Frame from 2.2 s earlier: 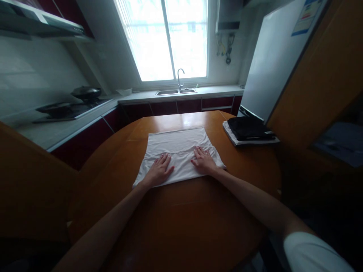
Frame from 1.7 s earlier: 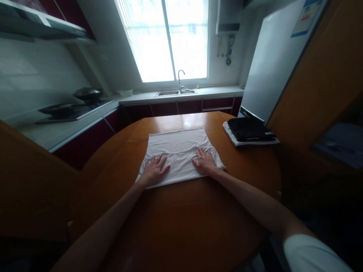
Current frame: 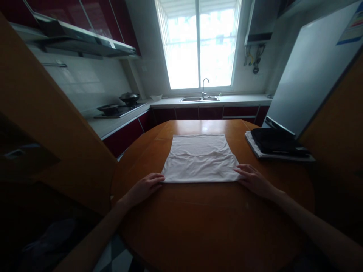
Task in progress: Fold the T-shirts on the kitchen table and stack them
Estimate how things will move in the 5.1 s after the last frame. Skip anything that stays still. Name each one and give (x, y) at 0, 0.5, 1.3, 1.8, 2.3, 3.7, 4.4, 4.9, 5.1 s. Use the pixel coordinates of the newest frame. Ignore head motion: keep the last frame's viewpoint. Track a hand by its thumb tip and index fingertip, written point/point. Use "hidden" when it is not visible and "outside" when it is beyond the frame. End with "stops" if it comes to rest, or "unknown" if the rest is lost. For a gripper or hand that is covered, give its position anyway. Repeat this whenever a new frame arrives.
white T-shirt: (200, 159) (200, 161) (205, 178) (204, 174) (203, 172) (200, 168) stops
left hand: (161, 184)/(166, 180) (159, 181)/(163, 182) (158, 161)/(160, 160) (166, 157)/(167, 158) (168, 156)/(167, 156) (172, 152)/(172, 151) (190, 160)/(189, 153) (200, 167)/(200, 156) (203, 172)/(202, 161)
right hand: (240, 180)/(233, 172) (243, 177)/(241, 181) (245, 153)/(242, 154) (235, 152)/(234, 153) (234, 149)/(233, 150) (232, 149)/(233, 150) (221, 156)/(227, 150) (212, 159)/(215, 149) (203, 171)/(206, 160)

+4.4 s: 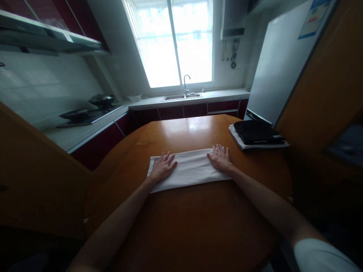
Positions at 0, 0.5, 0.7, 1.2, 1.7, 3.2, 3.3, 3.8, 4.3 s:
white T-shirt: (191, 168) (191, 168) (191, 168) (191, 168) (191, 168) (187, 169) (185, 169) (202, 164) (199, 164)
left hand: (176, 162)/(175, 155) (187, 168)/(186, 157) (191, 173)/(189, 161) (168, 160)/(166, 154) (161, 157)/(160, 157) (157, 157)/(155, 153) (161, 156)/(159, 150) (180, 165)/(186, 155) (183, 165)/(187, 162)
right hand: (208, 154)/(213, 147) (198, 158)/(201, 148) (191, 172)/(194, 160) (210, 154)/(213, 147) (214, 151)/(215, 148) (195, 159)/(192, 158) (187, 165)/(184, 165) (184, 166)/(183, 162) (202, 155)/(201, 151)

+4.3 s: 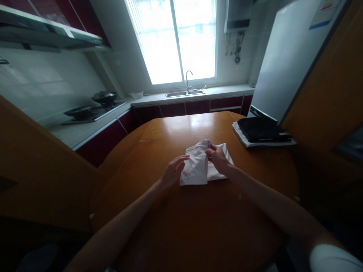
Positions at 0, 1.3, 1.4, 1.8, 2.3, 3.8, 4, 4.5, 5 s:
white T-shirt: (203, 162) (215, 158) (214, 157) (214, 158) (216, 161) stops
left hand: (186, 163)/(190, 159) (224, 172)/(233, 160) (226, 173)/(233, 163) (230, 173)/(235, 168) (211, 157)/(214, 152) (193, 181)/(208, 167) (202, 179)/(207, 166) (209, 160)/(207, 151) (218, 165)/(217, 154)
right hand: (206, 153)/(204, 149) (220, 144)/(222, 145) (221, 144)/(223, 145) (220, 141)/(220, 143) (223, 143)/(223, 138) (215, 149)/(220, 142) (216, 150)/(220, 142) (213, 162)/(213, 151) (230, 148)/(230, 145)

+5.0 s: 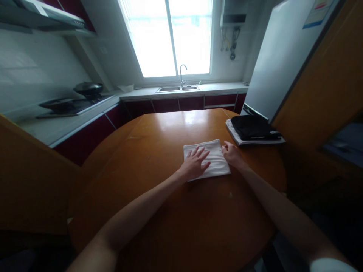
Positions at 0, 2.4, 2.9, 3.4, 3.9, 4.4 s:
white T-shirt: (208, 159) hidden hidden hidden (255, 125) (255, 125)
left hand: (210, 164)/(210, 152) (195, 153)/(196, 150) (196, 154)/(197, 150) (196, 154)/(197, 152) (196, 155)/(198, 152) (195, 153)/(197, 149)

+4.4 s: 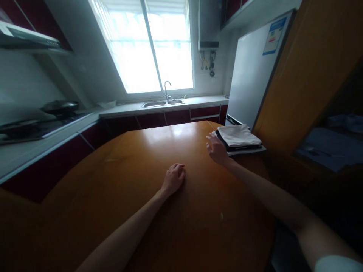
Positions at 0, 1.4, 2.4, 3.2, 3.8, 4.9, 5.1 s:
white T-shirt: (239, 136) (239, 136) (239, 136) (236, 135) (173, 192) (172, 202) (172, 205)
left hand: (183, 170)/(185, 166) (182, 174)/(181, 164) (181, 172)/(181, 163) (181, 172)/(181, 163) (158, 160)/(160, 157) (177, 181)/(177, 174) (183, 177)/(177, 182)
right hand: (208, 143)/(207, 136) (182, 174)/(181, 164) (216, 140)/(213, 137) (250, 138)/(248, 136) (174, 185)/(172, 188) (188, 175)/(185, 175) (185, 173)/(185, 174)

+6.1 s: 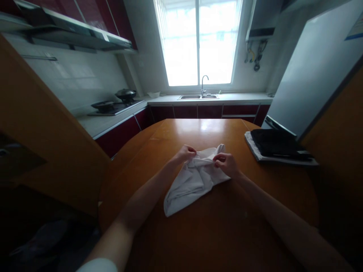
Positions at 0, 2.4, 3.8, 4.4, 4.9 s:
white T-shirt: (195, 178) (149, 142) stops
black printed T-shirt: (277, 142) (282, 140) (199, 192) (200, 197) (171, 116)
right hand: (217, 163)/(213, 161) (268, 145)/(268, 146) (214, 170)/(212, 170) (202, 178)/(200, 177) (223, 155)/(222, 153)

